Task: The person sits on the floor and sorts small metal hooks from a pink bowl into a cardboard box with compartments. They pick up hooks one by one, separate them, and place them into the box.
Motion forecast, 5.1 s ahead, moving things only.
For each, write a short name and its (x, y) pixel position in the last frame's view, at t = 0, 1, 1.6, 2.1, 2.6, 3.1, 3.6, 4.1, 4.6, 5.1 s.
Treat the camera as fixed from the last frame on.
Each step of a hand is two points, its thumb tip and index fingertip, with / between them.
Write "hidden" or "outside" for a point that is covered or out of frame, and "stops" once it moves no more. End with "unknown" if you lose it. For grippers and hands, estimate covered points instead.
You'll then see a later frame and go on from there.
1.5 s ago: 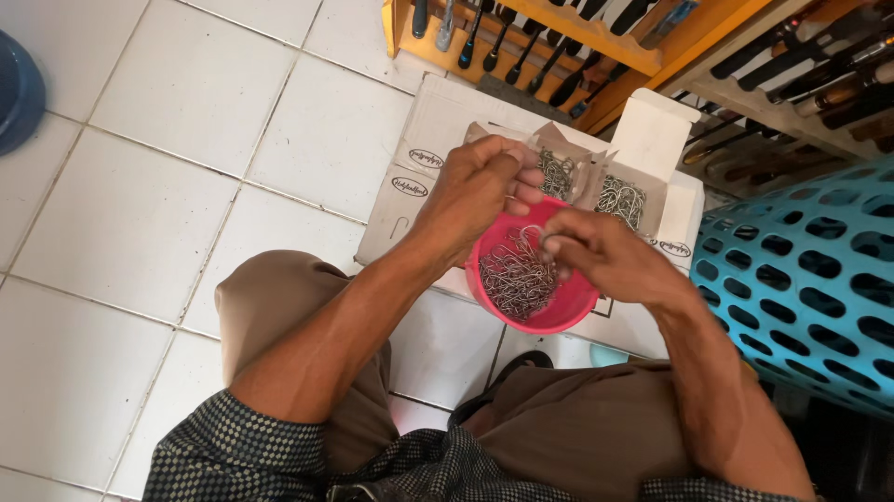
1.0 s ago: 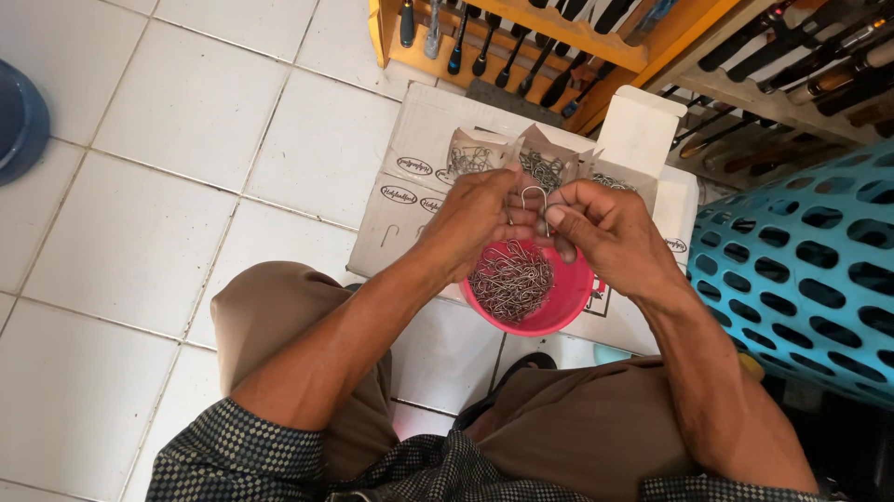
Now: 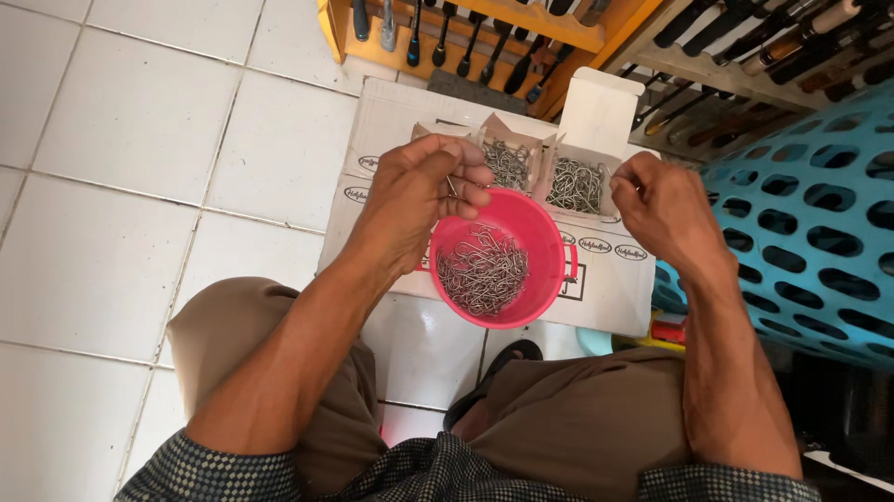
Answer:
silver fishing hook: (453, 190) (453, 189) (452, 191) (466, 200) (479, 209) (490, 216) (493, 222) (484, 208) (465, 182) (465, 179)
silver fishing hook: hidden hidden hidden (512, 240) (506, 223) (518, 208) (508, 220) hidden hidden hidden
left hand: (459, 154)/(481, 159) (459, 156)/(485, 162) (457, 154)/(484, 161) (473, 170)/(494, 181) (503, 176)/(518, 215) (494, 212)/(513, 217) (491, 221)/(516, 219) (479, 212)/(507, 207) (459, 182)/(489, 177) (459, 181)/(489, 175)
right hand: (622, 183)/(620, 202) (464, 251)/(475, 259) (462, 259)/(483, 262) (525, 241)/(510, 231) (518, 219)/(513, 218) (532, 207)/(528, 210) (522, 220)/(516, 223) (565, 191)/(558, 188) (568, 191)/(550, 181) (474, 236)/(487, 246)

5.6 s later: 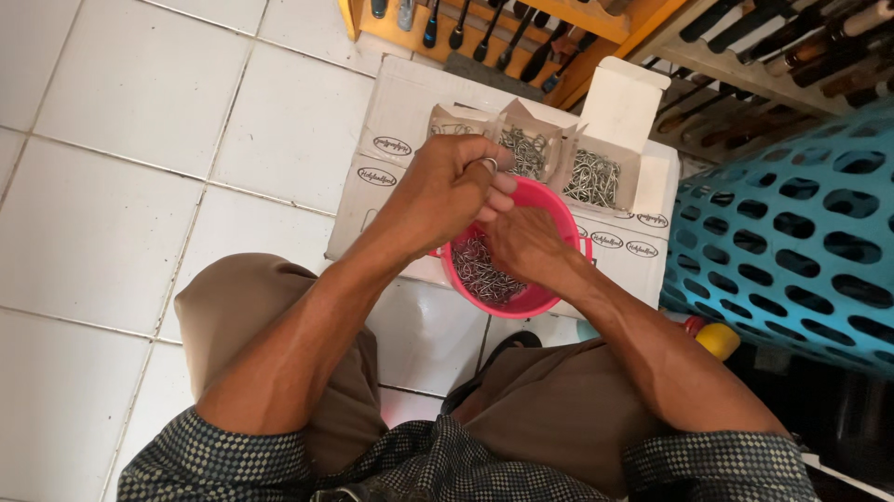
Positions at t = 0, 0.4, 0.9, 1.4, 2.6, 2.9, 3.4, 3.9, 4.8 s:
left hand: (486, 166)/(514, 163) (487, 175)/(515, 172) (524, 161)/(523, 202) (527, 161)/(531, 226) (471, 166)/(504, 167) (469, 169)/(503, 170) (469, 172)/(501, 176) (475, 174)/(504, 176) (476, 177)/(505, 181)
right hand: (485, 238)/(496, 245) (484, 249)/(490, 250) (528, 209)/(524, 221) (521, 213)/(518, 224) (544, 169)/(535, 163) (482, 269)/(483, 254) (500, 253)/(494, 252) (469, 268)/(482, 267) (460, 271)/(476, 263)

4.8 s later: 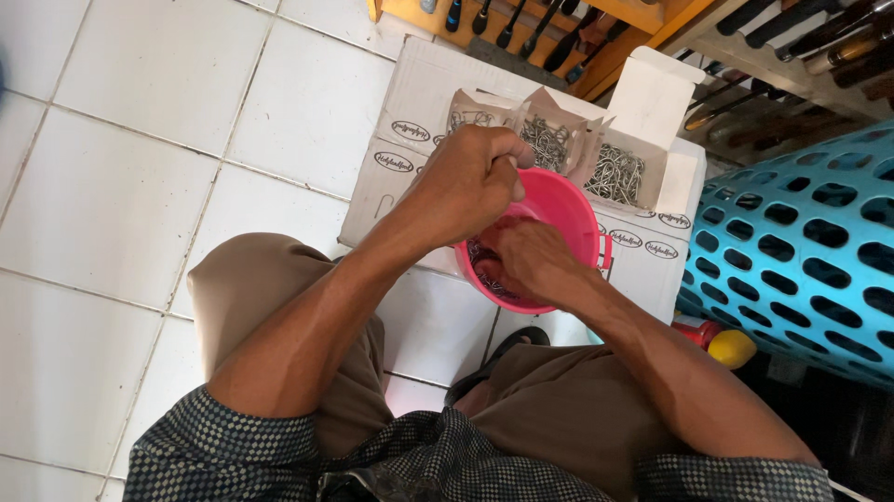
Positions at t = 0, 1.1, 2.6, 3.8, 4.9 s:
silver fishing hook: hidden (544, 239) (556, 216) hidden hidden
left hand: (501, 164)/(531, 170) (561, 164)/(547, 210) (550, 176)/(550, 211) (508, 154)/(522, 169) (517, 218)/(528, 224)
right hand: (477, 261)/(493, 253) (563, 229)/(549, 217) (565, 214)/(552, 198) (520, 244)/(512, 228) (548, 235)/(533, 236)

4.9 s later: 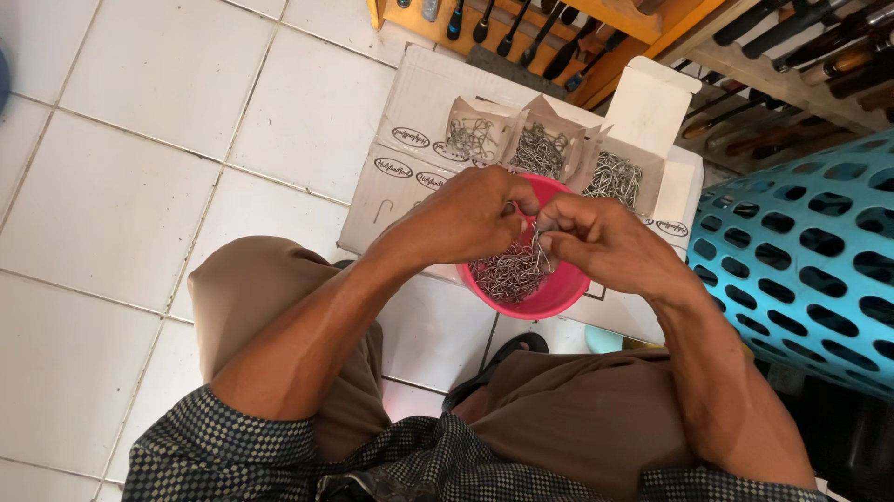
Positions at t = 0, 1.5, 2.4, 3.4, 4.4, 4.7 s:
silver fishing hook: (536, 241) (563, 209) (536, 232) hidden hidden hidden
left hand: (519, 224)/(529, 230) (519, 215)/(514, 239) (537, 193)/(542, 225) (495, 160)/(523, 170) (487, 212)/(502, 214) (491, 215)/(502, 213)
right hand: (549, 241)/(534, 242) (564, 214)/(560, 216) (562, 222)/(545, 220) (568, 169)/(560, 153) (511, 263)/(513, 234) (489, 255)/(510, 246)

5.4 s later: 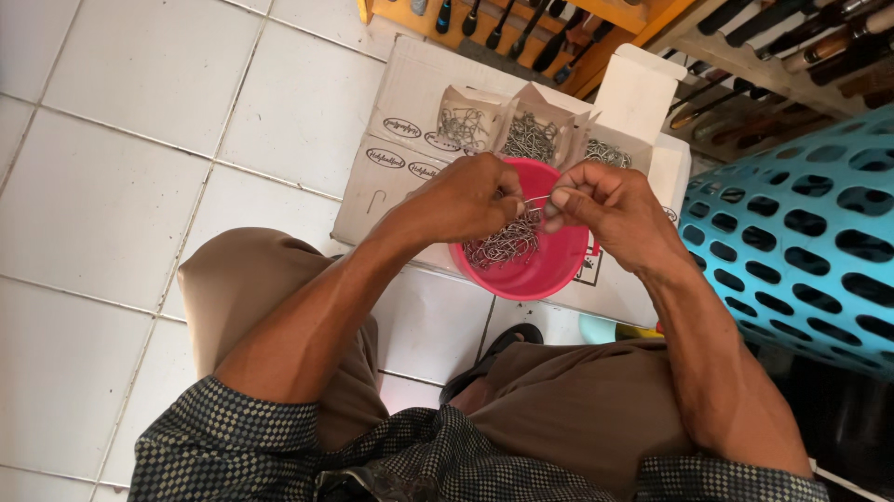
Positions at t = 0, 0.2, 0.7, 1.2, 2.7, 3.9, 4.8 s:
silver fishing hook: (541, 198) (536, 207) (523, 206) (517, 199) hidden hidden hidden
left hand: (514, 207)/(513, 223) (515, 212)/(513, 227) (518, 203)/(511, 221) (539, 136)/(536, 189) (499, 127)/(510, 153) (495, 155)/(511, 168) (521, 207)/(519, 223)
right hand: (552, 194)/(549, 196) (548, 202)/(544, 206) (530, 217)/(525, 209) (530, 196)/(528, 199) (553, 146)/(547, 139) (530, 227)/(526, 220) (543, 212)/(535, 205)

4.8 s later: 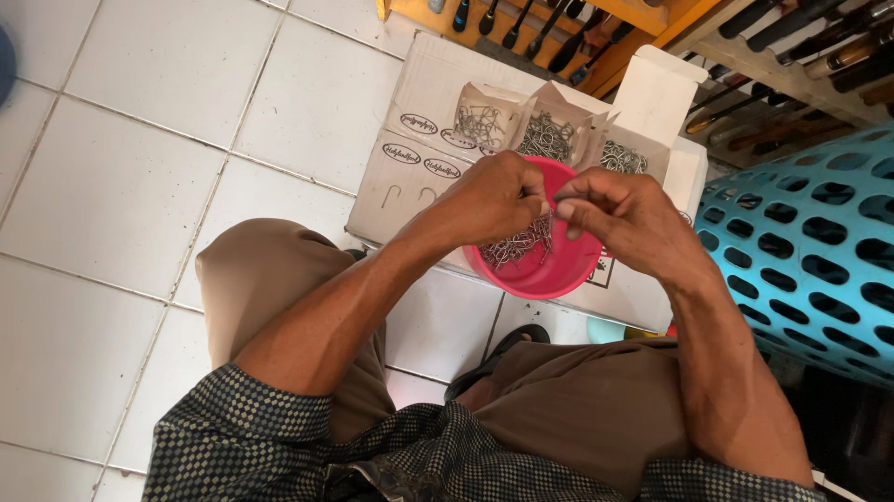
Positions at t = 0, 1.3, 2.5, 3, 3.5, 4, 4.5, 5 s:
silver fishing hook: (552, 212) (528, 210) hidden hidden hidden hidden hidden hidden
left hand: (537, 206)/(535, 222) (549, 140)/(553, 188) (504, 115)/(526, 118) (496, 140)/(530, 123) (503, 143)/(531, 139) (548, 198)/(544, 208) (551, 202)/(552, 203) (549, 213)/(551, 213)
right hand: (559, 210)/(551, 204) (530, 198)/(526, 211) (579, 138)/(578, 140) (506, 239)/(516, 234) (525, 234)/(539, 243) (572, 218)/(559, 206) (581, 214)/(564, 202) (571, 233)/(563, 231)

